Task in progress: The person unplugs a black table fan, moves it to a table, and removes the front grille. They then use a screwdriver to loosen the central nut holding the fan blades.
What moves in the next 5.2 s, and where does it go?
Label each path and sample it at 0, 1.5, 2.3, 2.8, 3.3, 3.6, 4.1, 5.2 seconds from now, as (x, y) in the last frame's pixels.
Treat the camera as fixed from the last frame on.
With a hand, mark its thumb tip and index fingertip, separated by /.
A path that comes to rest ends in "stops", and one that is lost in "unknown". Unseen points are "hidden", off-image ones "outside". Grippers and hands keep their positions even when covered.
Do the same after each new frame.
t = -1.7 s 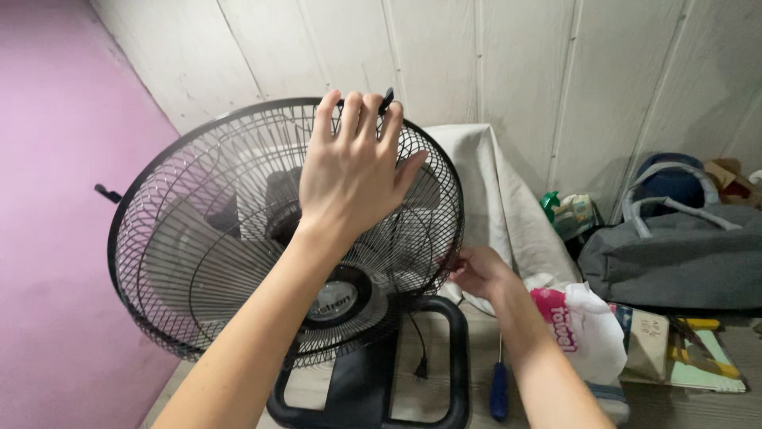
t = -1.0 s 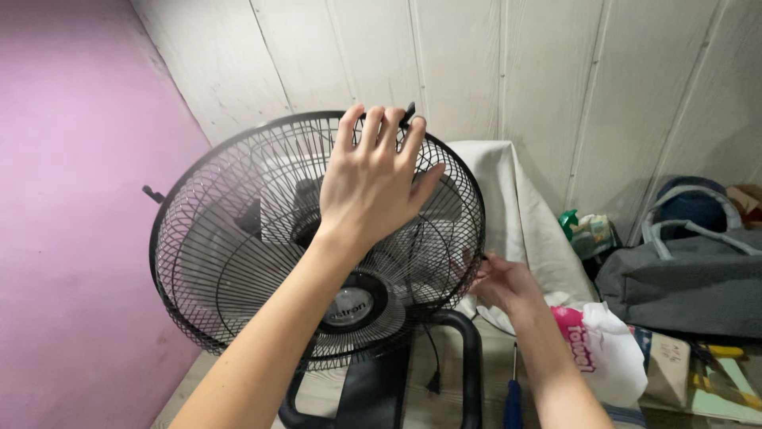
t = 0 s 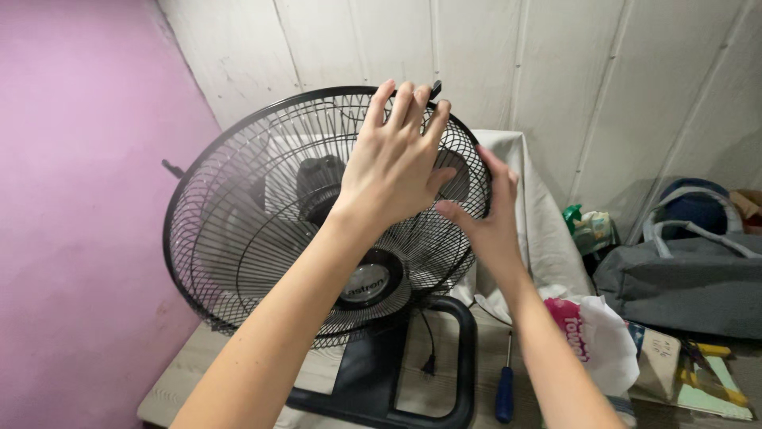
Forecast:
black wire front fan grille: (330, 229) (326, 241) (327, 238) (331, 233) (323, 233) (321, 231) (346, 259) (322, 320)
left hand: (447, 175)/(438, 100) (227, 275)/(142, 262) (205, 274)/(155, 262) (202, 260)/(149, 250) (193, 260)/(143, 249) (178, 267)/(133, 255) (188, 298)/(173, 291) (142, 347)/(145, 337)
right hand: (437, 205)/(483, 150) (432, 197)/(470, 153) (435, 200)/(475, 156) (440, 187)/(478, 149) (438, 188)/(475, 150) (441, 184)/(480, 143) (485, 202)/(504, 171) (459, 239)/(457, 229)

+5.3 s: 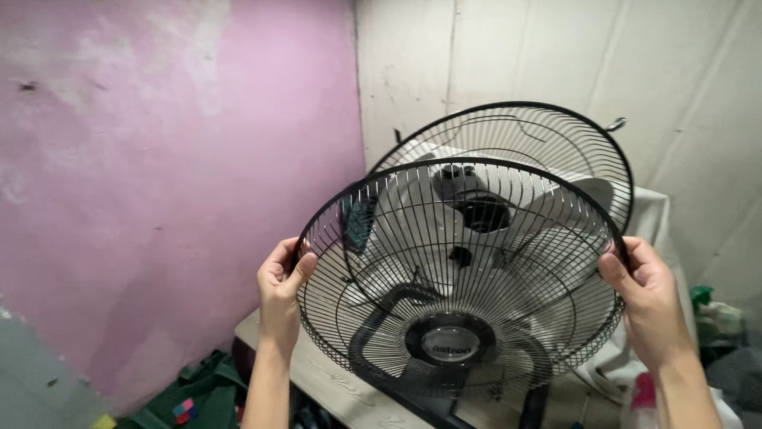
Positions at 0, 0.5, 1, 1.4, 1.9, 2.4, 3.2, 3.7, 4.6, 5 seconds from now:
black wire front fan grille: (458, 286) (381, 281) (316, 279) (299, 279) (285, 251) (239, 216) (273, 287) (315, 300) (331, 303) (330, 303)
left hand: (313, 253)/(313, 248) (219, 256)/(229, 245) (160, 242)/(180, 227) (178, 234)/(193, 223) (200, 182)/(203, 184) (237, 217)/(193, 200) (176, 269)/(168, 249) (220, 286)/(220, 267) (259, 299)/(259, 287) (257, 316)/(253, 305)
right hand: (605, 257)/(598, 250) (502, 252)/(501, 245) (387, 279)/(401, 270) (330, 284)/(353, 280) (281, 255)/(302, 261) (244, 259)/(245, 251) (297, 334)/(304, 324) (324, 372)/(330, 368) (319, 367)/(327, 359) (310, 361)/(316, 353)

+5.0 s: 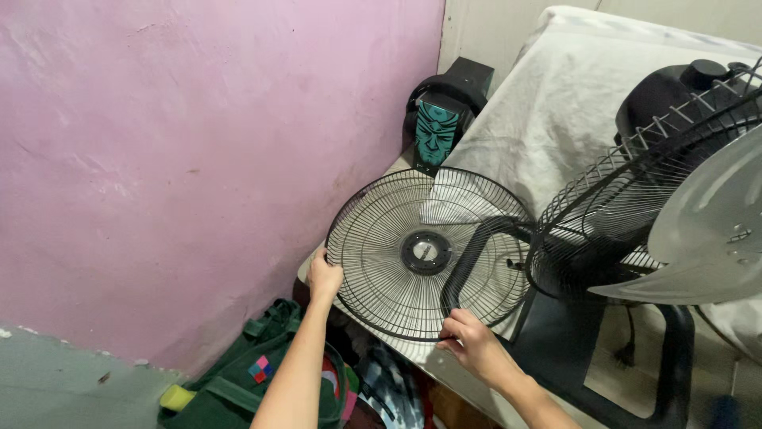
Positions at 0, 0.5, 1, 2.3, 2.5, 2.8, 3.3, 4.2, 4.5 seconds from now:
black wire front fan grille: (427, 253) (428, 251) (443, 244) stops
black table fan with silver blades: (667, 226) (667, 226) (733, 216) (666, 231) (670, 245) (697, 249) (711, 248) (726, 237) (721, 229)
left hand: (334, 263)/(325, 248) (379, 276)/(372, 252) (553, 283)/(554, 248) (558, 295)/(548, 285) (539, 302)/(542, 286) (530, 302)/(537, 285) (457, 304)/(471, 311) (553, 344)/(541, 334) (570, 348)/(546, 318)
right hand: (438, 346)/(445, 336) (431, 344)/(439, 335) (569, 346)/(565, 323) outside/(612, 412) outside/(610, 419) outside/(615, 415) (602, 406)/(612, 405) (611, 371)/(629, 375) (625, 381)/(623, 378)

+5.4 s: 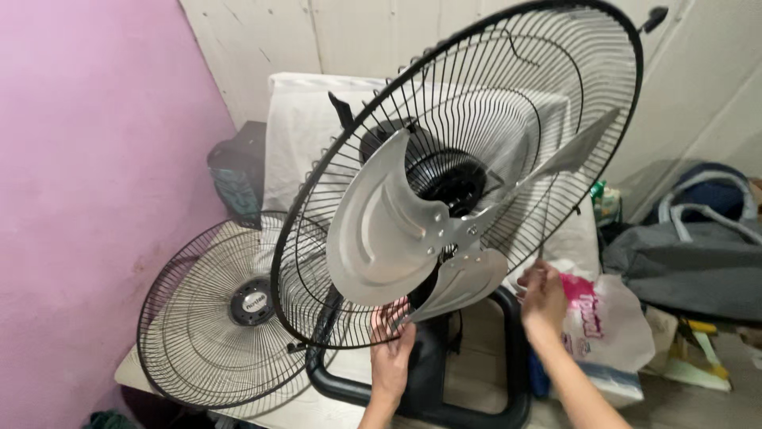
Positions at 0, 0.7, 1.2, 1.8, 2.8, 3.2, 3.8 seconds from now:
blue-handled screwdriver: (539, 375) (539, 375) (539, 375) (539, 375) (539, 375) (536, 390) (533, 338)
left hand: (410, 329)/(399, 306) (395, 305)/(396, 292) (407, 310)/(407, 297) (407, 324)/(423, 340) (455, 324)/(459, 323) (459, 307)/(460, 303) (505, 334)/(503, 331)
right hand: (537, 270)/(532, 266) (541, 243)/(539, 242) (546, 245)/(545, 243) (520, 287)/(516, 273) (533, 335)/(529, 329) (540, 347)/(537, 344) (535, 362)/(533, 350)

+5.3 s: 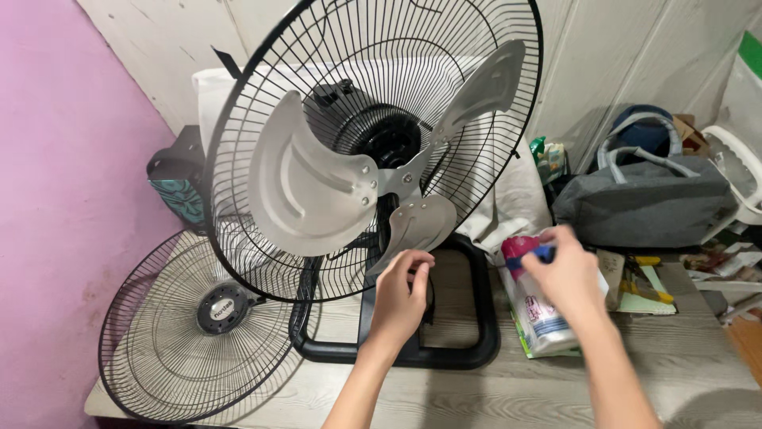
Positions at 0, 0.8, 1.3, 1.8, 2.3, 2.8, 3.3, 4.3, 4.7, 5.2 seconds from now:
blue-handled screwdriver: (536, 256) (562, 184) (556, 137) (535, 136) (522, 115) (518, 110) (529, 98) (550, 86) (572, 84) (596, 68)
left hand: (426, 265)/(430, 259) (411, 243)/(407, 239) (444, 227)/(432, 193) (438, 232)/(421, 192) (426, 273)/(429, 267) (425, 288)/(426, 289) (414, 320)/(387, 290) (460, 244)/(452, 231) (434, 251)/(430, 248) (393, 246)/(368, 236)
right hand: (526, 256)/(542, 242) (589, 146)/(584, 135) (574, 92)/(569, 85) (531, 72)/(528, 73) (513, 94)/(523, 62) (517, 102)/(524, 55) (535, 86)/(554, 43) (547, 80)/(557, 56) (545, 56)/(568, 50) (555, 55)/(578, 55)

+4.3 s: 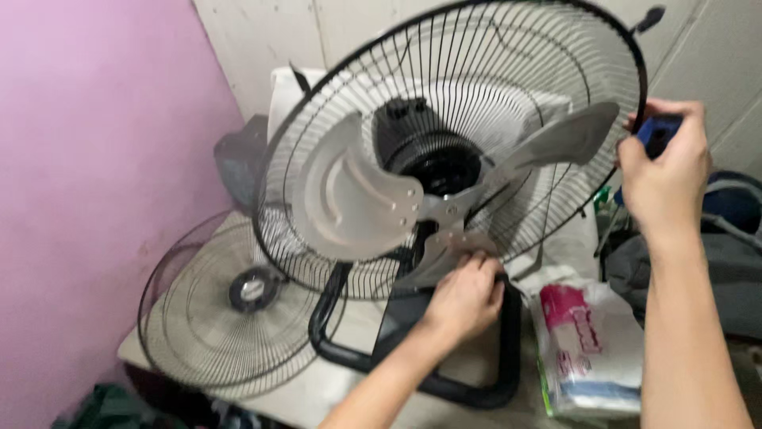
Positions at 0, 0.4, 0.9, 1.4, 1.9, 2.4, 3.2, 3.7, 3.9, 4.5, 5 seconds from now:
black table fan with silver blades: (441, 197) (446, 197) (449, 199) (455, 193) (463, 198) (465, 203) (461, 204) (452, 210) (451, 204) (470, 188) (461, 204)
blue-handled screwdriver: (643, 149) (654, 148) (676, 139) (703, 147) (717, 160) (722, 165) (714, 150) (689, 107) (682, 107) (664, 131) (666, 166)
left hand: (500, 286)/(494, 271) (472, 288)/(467, 283) (433, 274)/(409, 258) (431, 230)/(420, 224) (436, 229)/(426, 228) (437, 234)/(426, 235) (462, 239)/(457, 240) (461, 240)/(457, 243) (462, 245)/(443, 237) (483, 240)/(474, 193) (438, 232)/(441, 215)
right hand: (632, 139)/(650, 117) (636, 115)/(663, 113) (647, 116)/(673, 121) (663, 128)/(691, 143) (674, 142)/(708, 160) (687, 140)/(712, 156) outside/(761, 90) (727, 30)/(712, 42) (721, 23)/(710, 27) (696, 56)/(702, 50) (714, 77)/(718, 69)

